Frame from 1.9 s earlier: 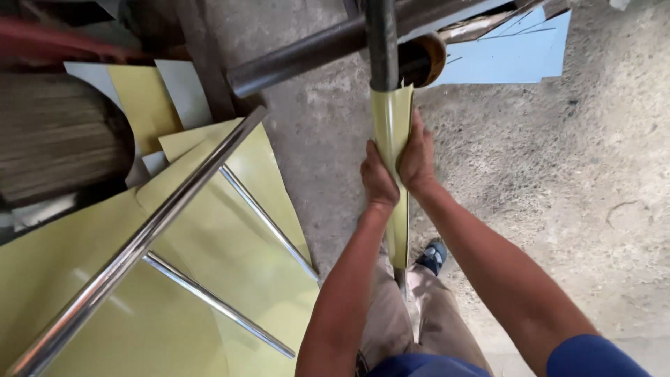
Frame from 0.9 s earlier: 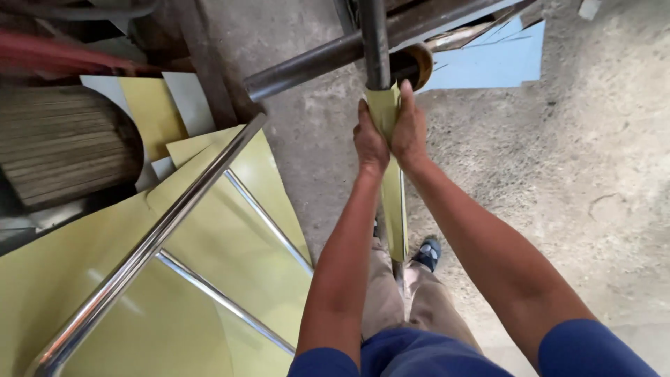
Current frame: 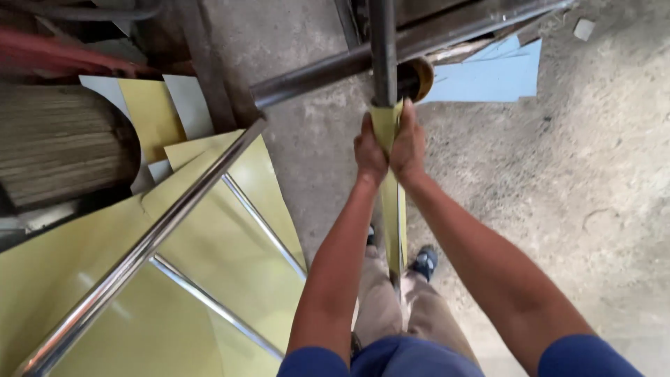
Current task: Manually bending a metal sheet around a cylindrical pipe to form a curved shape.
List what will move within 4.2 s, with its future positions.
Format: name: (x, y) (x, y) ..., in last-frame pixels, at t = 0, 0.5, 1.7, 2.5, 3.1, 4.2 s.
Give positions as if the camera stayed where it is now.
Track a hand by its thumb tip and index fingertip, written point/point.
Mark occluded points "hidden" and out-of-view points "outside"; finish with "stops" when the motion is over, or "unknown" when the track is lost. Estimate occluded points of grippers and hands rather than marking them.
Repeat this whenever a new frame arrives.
yellow curled metal sheet: (392, 186) (392, 177) (396, 182) (397, 175) (390, 175) (392, 172)
left hand: (367, 109)/(386, 109) (366, 100)/(388, 109) (400, 132)/(379, 110) (395, 127)/(372, 105) (362, 113)/(382, 103) (362, 112)/(386, 103)
right hand: (417, 92)/(395, 114) (416, 70)/(390, 92) (394, 218)/(407, 178) (422, 125)/(395, 121) (417, 78)/(386, 98) (414, 87)/(395, 96)

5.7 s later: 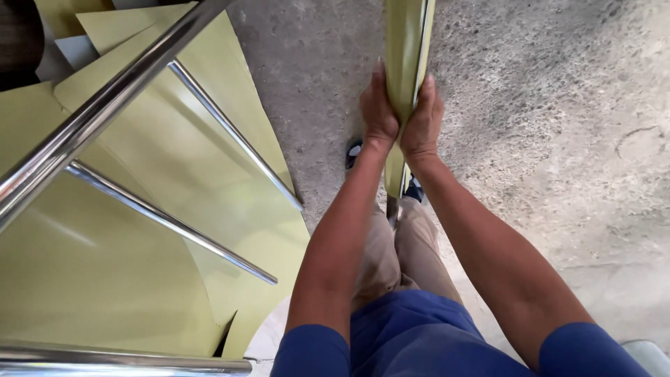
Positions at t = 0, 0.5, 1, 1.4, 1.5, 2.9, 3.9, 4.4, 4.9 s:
yellow curled metal sheet: (405, 79) (405, 81) (406, 55) (408, 88) (404, 87) (403, 33) (406, 10) (407, 11) outside
left hand: (376, 68)/(397, 82) (374, 65)/(391, 79) (372, 66)/(395, 84) (369, 69)/(397, 95) (368, 78)/(392, 95) (387, 107)/(388, 94) outside outside outside
right hand: (432, 81)/(407, 82) (434, 78)/(408, 94) (432, 65)/(403, 79) (432, 115)/(418, 116) (423, 129)/(402, 131) (409, 136)/(403, 142) outside outside outside

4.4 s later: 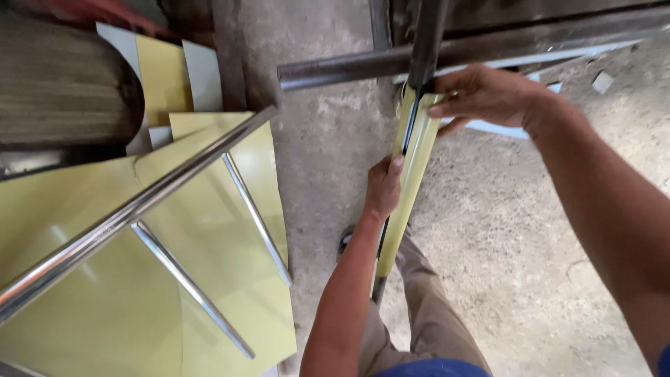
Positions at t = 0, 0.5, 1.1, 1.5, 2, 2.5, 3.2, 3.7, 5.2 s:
yellow curled metal sheet: (406, 183) (412, 177) (410, 173) (410, 177) (398, 208) (397, 213) (400, 212) (397, 208) outside
left hand: (399, 159)/(405, 163) (406, 158)/(412, 158) (402, 154)/(410, 161) (401, 157)/(402, 166) (400, 179)/(407, 182) (403, 189)/(407, 188) (398, 191)/(407, 181) (408, 198)/(403, 192) outside
right hand: (430, 112)/(418, 109) (433, 107)/(425, 107) (443, 124)/(469, 84) (401, 223)/(396, 206) (390, 231)/(401, 206) (389, 229)/(407, 210) (381, 246)/(406, 223) (422, 241)/(397, 239) (398, 168)/(415, 182)

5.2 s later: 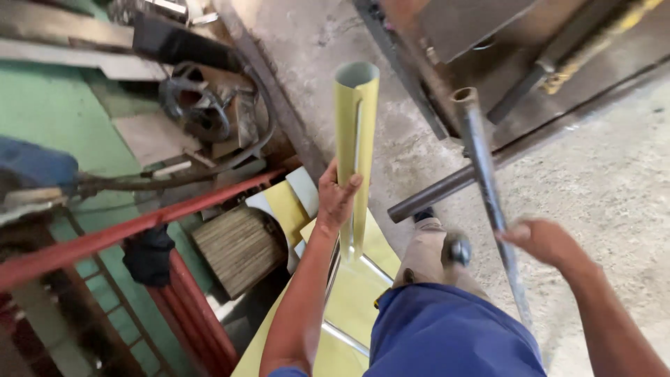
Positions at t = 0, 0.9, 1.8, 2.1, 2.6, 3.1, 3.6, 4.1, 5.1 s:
yellow curled metal sheet: (355, 168) (340, 101) (338, 109) (347, 120) (352, 124) (353, 119) (345, 115) (300, 54) (332, 2)
left hand: (358, 178)/(359, 162) (342, 73)/(352, 71) (348, 42)/outside (362, 49)/outside (374, 41)/outside (361, 72)/(368, 73) (366, 73)/(353, 66) outside outside
right hand: (498, 241)/(516, 241) outside (357, 15)/outside (372, 12)/(365, 5) (379, 11)/(382, 6) (373, 14)/(381, 7) outside (337, 132)/(341, 122) (384, 125)/(403, 101)

